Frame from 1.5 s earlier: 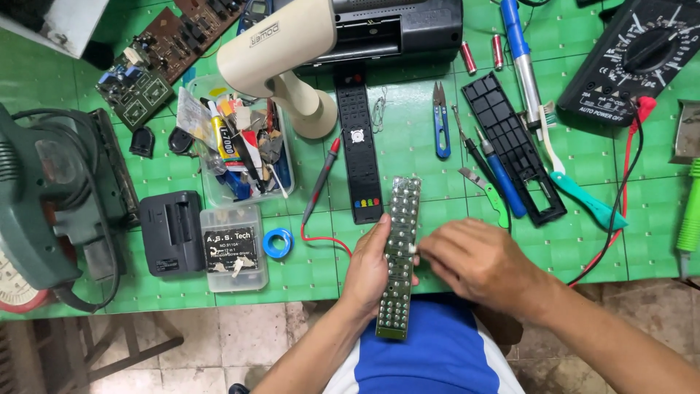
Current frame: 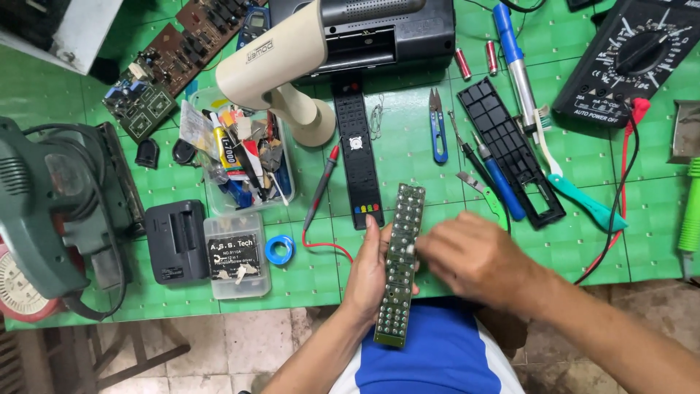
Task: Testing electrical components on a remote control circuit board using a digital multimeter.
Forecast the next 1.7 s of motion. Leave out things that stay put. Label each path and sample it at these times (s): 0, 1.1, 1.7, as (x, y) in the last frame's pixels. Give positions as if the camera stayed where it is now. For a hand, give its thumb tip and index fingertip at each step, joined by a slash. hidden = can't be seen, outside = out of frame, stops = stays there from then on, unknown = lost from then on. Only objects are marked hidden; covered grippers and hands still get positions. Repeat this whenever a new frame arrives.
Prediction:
small white cotton swab: (411, 250) (403, 256) (409, 233)
right hand: (420, 253)/(421, 251) (410, 258)/(418, 260) (416, 237)/(424, 239)

